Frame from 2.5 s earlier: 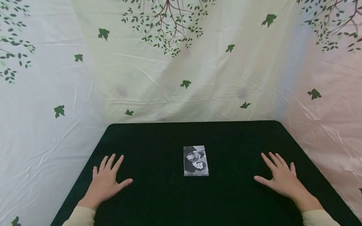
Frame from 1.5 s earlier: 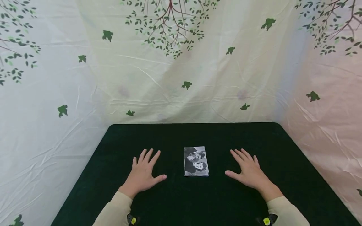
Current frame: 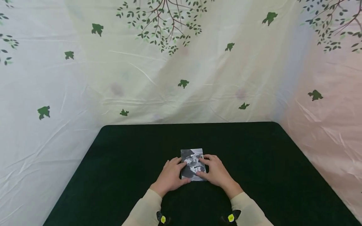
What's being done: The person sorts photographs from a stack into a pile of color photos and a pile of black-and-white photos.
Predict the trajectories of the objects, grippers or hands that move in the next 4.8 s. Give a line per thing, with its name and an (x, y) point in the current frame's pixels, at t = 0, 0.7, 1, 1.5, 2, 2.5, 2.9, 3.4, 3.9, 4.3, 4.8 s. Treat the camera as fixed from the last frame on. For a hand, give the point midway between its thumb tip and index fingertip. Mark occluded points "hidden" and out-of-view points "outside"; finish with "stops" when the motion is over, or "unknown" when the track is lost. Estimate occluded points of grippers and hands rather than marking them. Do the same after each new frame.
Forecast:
black-and-white portrait photo of two people: (193, 164) (193, 167) (193, 167) (193, 165) (194, 162) (194, 159) (193, 158) (191, 155) (179, 158) (160, 161) (153, 163)
left hand: (189, 171) (189, 174) (189, 174) (189, 173) (189, 173) (184, 159) (182, 157) (180, 152) (168, 156) (148, 158) (143, 161)
right hand: (199, 165) (199, 165) (199, 165) (202, 161) (204, 157) (205, 156) (204, 156) (203, 155) (192, 157) (172, 159) (165, 161)

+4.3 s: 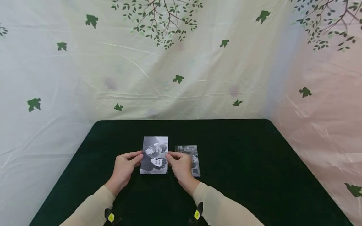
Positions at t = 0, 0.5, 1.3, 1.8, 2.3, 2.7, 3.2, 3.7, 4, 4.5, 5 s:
black-and-white portrait photo of two people: (154, 155) (148, 157) (146, 161) stops
black-and-white street scene photo: (188, 161) (188, 161) (188, 161) (188, 161) (188, 161) (188, 161) (188, 161) (188, 161) (188, 161) (177, 165) (180, 165)
left hand: (143, 153) (137, 155) (136, 159) (137, 161) (137, 162) (137, 162) (138, 161) (156, 160) (169, 159) (176, 159) (177, 160)
right hand: (166, 154) (160, 156) (157, 160) (157, 160) (158, 162) (158, 162) (158, 160) (175, 150) (195, 148) (196, 156) (196, 157)

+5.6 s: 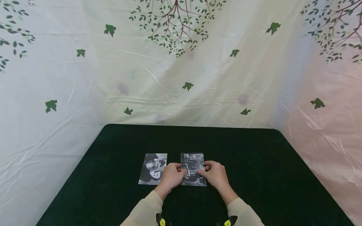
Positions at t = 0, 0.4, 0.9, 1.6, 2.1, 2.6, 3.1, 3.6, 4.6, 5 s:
black-and-white street scene photo: (193, 169) (194, 169) (194, 169) (195, 168) (195, 168) (195, 167) (193, 166) (193, 167) (180, 165) (165, 166)
left hand: (184, 167) (184, 167) (184, 166) (184, 166) (185, 166) (185, 165) (183, 163) (182, 163) (169, 161) (154, 163)
right hand: (202, 167) (202, 167) (203, 167) (206, 164) (206, 162) (206, 163) (204, 163) (205, 163) (193, 163) (178, 164)

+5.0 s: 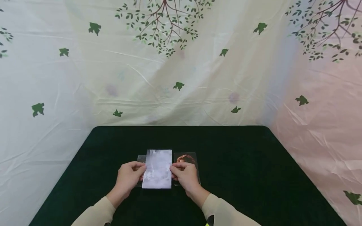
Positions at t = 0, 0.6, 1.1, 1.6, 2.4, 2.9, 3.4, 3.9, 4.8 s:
black-and-white street scene photo: (158, 169) (147, 169) stops
left hand: (147, 166) (136, 166) stops
right hand: (171, 166) (158, 167) (158, 170) (158, 170) (157, 168) (157, 167) (161, 164) (193, 157) (197, 165)

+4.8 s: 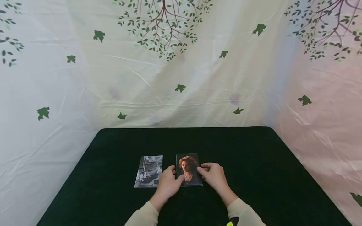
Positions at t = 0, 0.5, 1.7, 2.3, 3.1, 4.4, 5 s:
color portrait photo of a red-haired woman: (189, 169) (188, 170) (187, 169) (185, 173) (185, 172) (218, 167) (218, 168)
left hand: (179, 170) (181, 171) (183, 171) (182, 176) (183, 176) (208, 170) (214, 178)
right hand: (200, 166) (198, 168) (197, 167) (195, 172) (198, 169) (228, 164) (229, 166)

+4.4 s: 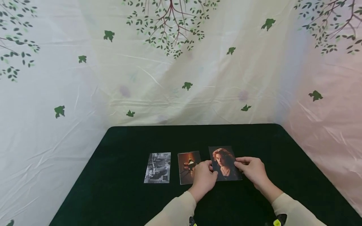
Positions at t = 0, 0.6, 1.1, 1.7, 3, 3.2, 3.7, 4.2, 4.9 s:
left hand: (215, 166) (220, 174) (218, 177) (218, 176) (218, 174) (210, 169) (184, 164) (184, 167) (185, 167)
right hand: (235, 161) (235, 162) (233, 164) (233, 165) (233, 165) (235, 163) (216, 162) (201, 168) (200, 169)

